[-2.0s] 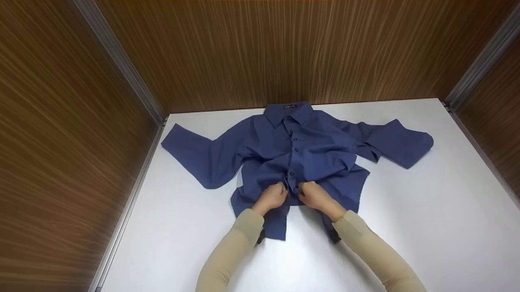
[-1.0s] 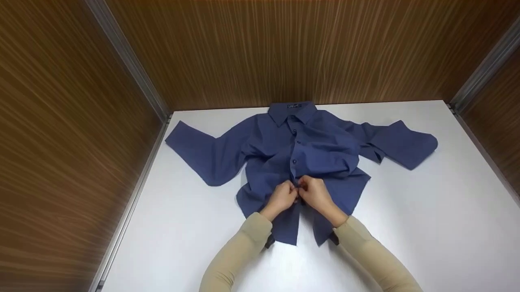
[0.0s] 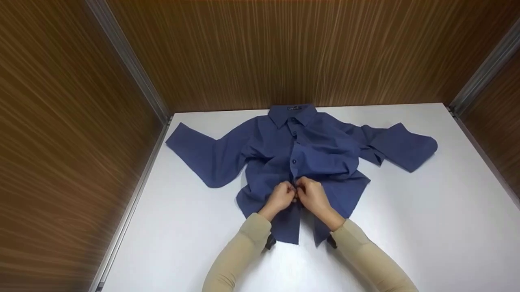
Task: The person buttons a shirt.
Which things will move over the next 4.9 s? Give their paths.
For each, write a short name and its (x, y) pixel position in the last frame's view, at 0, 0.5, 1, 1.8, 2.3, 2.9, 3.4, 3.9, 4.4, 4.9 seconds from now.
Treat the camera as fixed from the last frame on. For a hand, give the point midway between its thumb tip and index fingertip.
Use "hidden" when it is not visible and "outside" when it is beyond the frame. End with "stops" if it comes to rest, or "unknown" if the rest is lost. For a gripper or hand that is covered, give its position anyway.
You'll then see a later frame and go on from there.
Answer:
left hand: (298, 189) (298, 187) (299, 187) (299, 183) (298, 174) (288, 195) (297, 216) (291, 210) (284, 209) (253, 187)
right hand: (302, 184) (303, 183) (302, 183) (303, 183) (303, 175) (307, 186) (313, 200) (330, 179) (325, 189) (354, 180)

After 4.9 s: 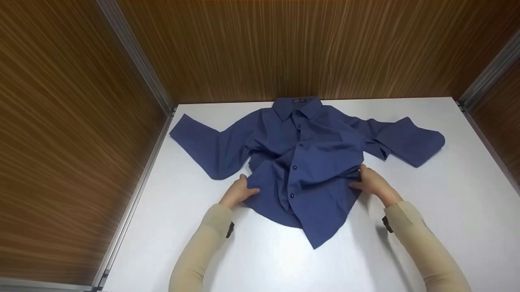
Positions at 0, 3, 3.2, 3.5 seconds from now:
blue button-up shirt: (302, 166) (306, 183) stops

